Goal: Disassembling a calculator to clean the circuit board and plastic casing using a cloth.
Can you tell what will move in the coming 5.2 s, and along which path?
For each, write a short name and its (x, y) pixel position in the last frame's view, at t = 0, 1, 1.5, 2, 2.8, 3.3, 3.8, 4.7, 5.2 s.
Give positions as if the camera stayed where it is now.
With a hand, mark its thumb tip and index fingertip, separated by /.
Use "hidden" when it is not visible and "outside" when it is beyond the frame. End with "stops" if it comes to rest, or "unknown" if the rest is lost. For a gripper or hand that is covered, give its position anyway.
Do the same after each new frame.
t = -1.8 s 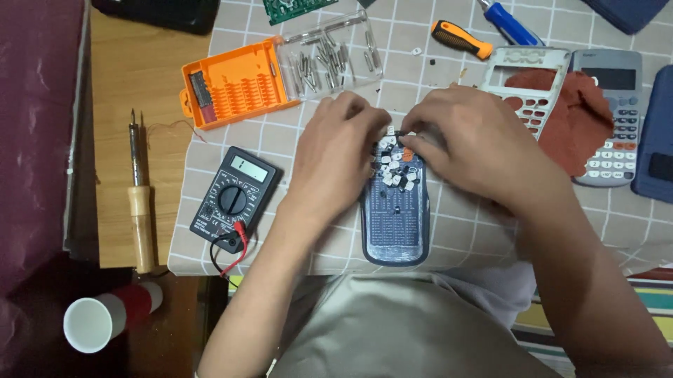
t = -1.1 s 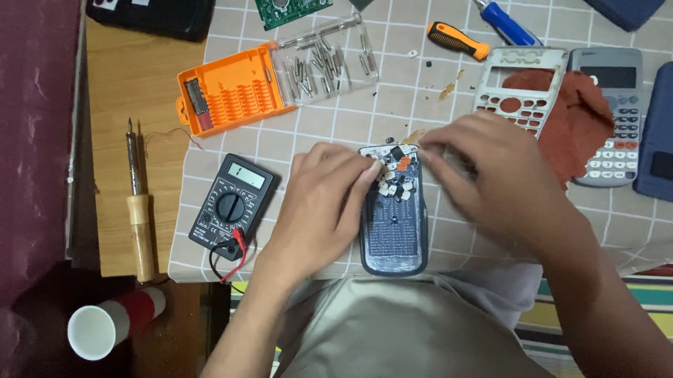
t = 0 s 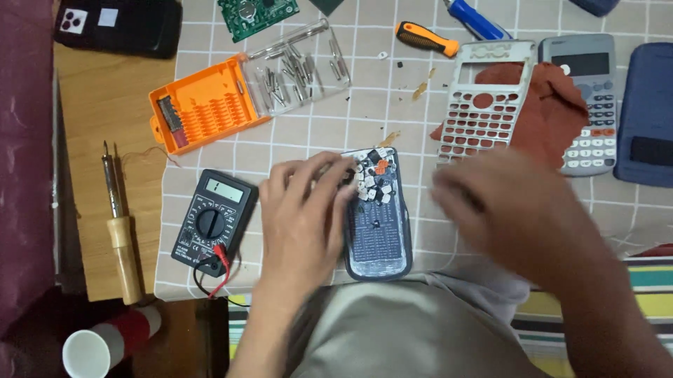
white calculator front casing: (483, 104) (483, 104) (483, 104) (483, 104) (483, 104) (483, 104) (483, 104) (555, 89) (607, 80)
pile of loose calculator keys: (371, 180) (364, 188) (376, 197) stops
left hand: (355, 190)/(354, 160) (442, 257)/(371, 163) (415, 222)/(360, 166) (428, 234)/(387, 167) (430, 242)/(382, 194) (428, 245)/(364, 181) (347, 103)/(334, 104) (348, 88)/(333, 94) (390, 59)/(385, 51)
right hand: (436, 194)/(438, 186) (378, 156)/(404, 151) (394, 96)/(425, 91) (405, 140)/(430, 140) (376, 66)/(403, 50) (373, 94)/(401, 97) (503, 141)/(516, 143) (612, 121)/(607, 135) (640, 129)/(623, 144)

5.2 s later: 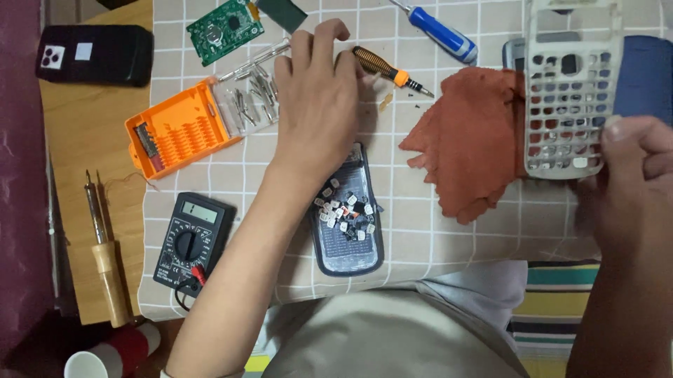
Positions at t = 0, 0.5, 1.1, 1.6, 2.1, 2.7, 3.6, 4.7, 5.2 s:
white calculator front casing: (570, 82) (576, 87) (553, 98) (535, 104) (539, 103) (528, 109) (452, 124) (557, 89) (537, 102)
left hand: (352, 74)/(345, 68) (363, 134)/(333, 97) (406, 262)/(357, 195) (409, 251)/(361, 165) (385, 157)/(385, 159) (384, 205)/(370, 209) (381, 226)/(315, 167) (398, 199)/(371, 172) (394, 170)/(381, 179)
right hand: (614, 127)/(599, 142) (620, 130)/(603, 147) (608, 140)/(591, 113) (599, 132)/(568, 108) (605, 134)/(591, 139) (592, 137)/(565, 128) (525, 142)/(522, 155) (624, 103)/(605, 115) (585, 115)/(573, 140)

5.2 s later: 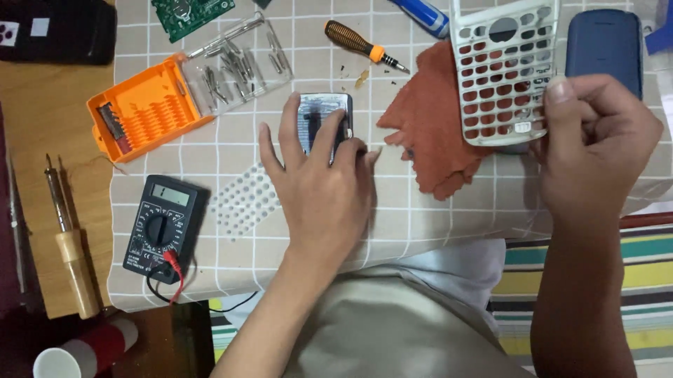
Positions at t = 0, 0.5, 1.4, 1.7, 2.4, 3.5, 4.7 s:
white calculator front casing: (505, 57) (510, 55) (542, 53) (588, 55) (575, 48) (243, 231) (321, 241)
rust-orange cloth: (433, 121) (433, 121) (433, 121) (461, 80) (340, 14) (173, 270) (384, 271)
left hand: (370, 142)/(357, 152) (382, 147)/(378, 137) (481, 185)/(447, 113) (398, 92)/(415, 83) outside (145, 328)/(107, 247) (281, 272)/(296, 286)
right hand: (555, 82)/(544, 109) (562, 80)/(548, 106) (602, 83)/(586, 109) (652, 83)/(631, 102) (628, 93)/(609, 121) (298, 294)/(295, 239) (515, 206)/(456, 183)

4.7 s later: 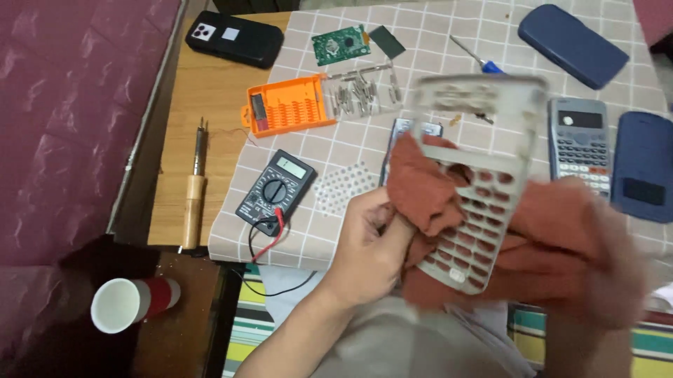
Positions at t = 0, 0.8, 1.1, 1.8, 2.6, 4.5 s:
white calculator front casing: (471, 184) (430, 137) (434, 138) (456, 178) (500, 122) (456, 236)
rust-orange cloth: (484, 239) (441, 185) (430, 182) (445, 199) (380, 167) (305, 163)
left hand: (429, 205)/(439, 216) (405, 177)/(373, 210) (389, 163)/(391, 176) (383, 181)/(403, 170) (366, 181)/(399, 152) (316, 127)/(363, 169)
right hand: (596, 209)/(543, 191) (460, 150)/(454, 174) (440, 185)/(441, 178) (494, 138)/(486, 118) (549, 114)/(567, 78) (486, 259)/(480, 236)

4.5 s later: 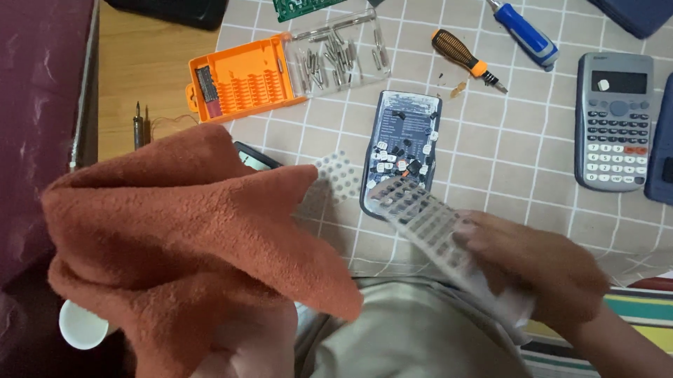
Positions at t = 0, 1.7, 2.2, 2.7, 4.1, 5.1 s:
white calculator front casing: (447, 242) hidden (350, 352) (416, 292) (452, 119) outside
rust-orange cloth: (189, 242) hidden (263, 333) (293, 293) hidden hidden
translucent dotted rubber keypad membrane: (334, 176) (290, 196) (302, 183) (314, 169) stops
right hand: (481, 268)/(474, 244) (283, 202)/(290, 180) (288, 184)/(296, 182) (419, 135)/(412, 125) (396, 7)/outside outside

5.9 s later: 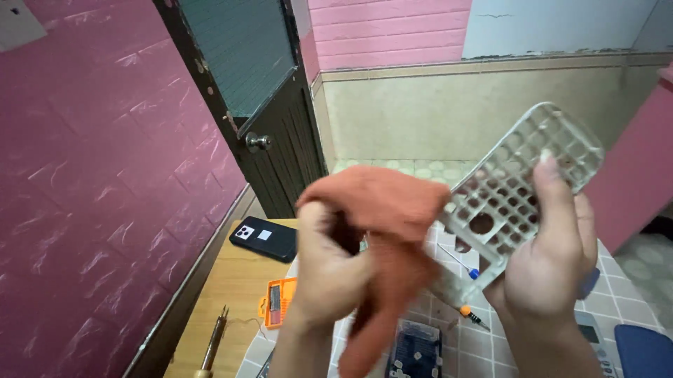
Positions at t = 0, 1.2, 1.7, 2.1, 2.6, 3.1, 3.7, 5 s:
white calculator front casing: (505, 205) (507, 191) (425, 244) (428, 234) (439, 211) (423, 204) (412, 201) (555, 212)
rust-orange cloth: (381, 236) (394, 243) (353, 219) (375, 223) (373, 206) (361, 204) (352, 196) (470, 246)
left hand: (412, 224)/(405, 239) (394, 192)/(390, 181) (344, 229)/(355, 225) (356, 199)/(358, 228) (354, 198)/(342, 225) (356, 197)/(363, 210) (362, 186)/(363, 172) (405, 282)/(475, 243)
right hand: (546, 166)/(535, 168) (528, 184)/(586, 142) (415, 252)/(430, 246) (418, 233)/(459, 257) (426, 216)/(428, 229) (417, 208)/(410, 199) (407, 207)/(403, 201) (399, 355)/(342, 344)

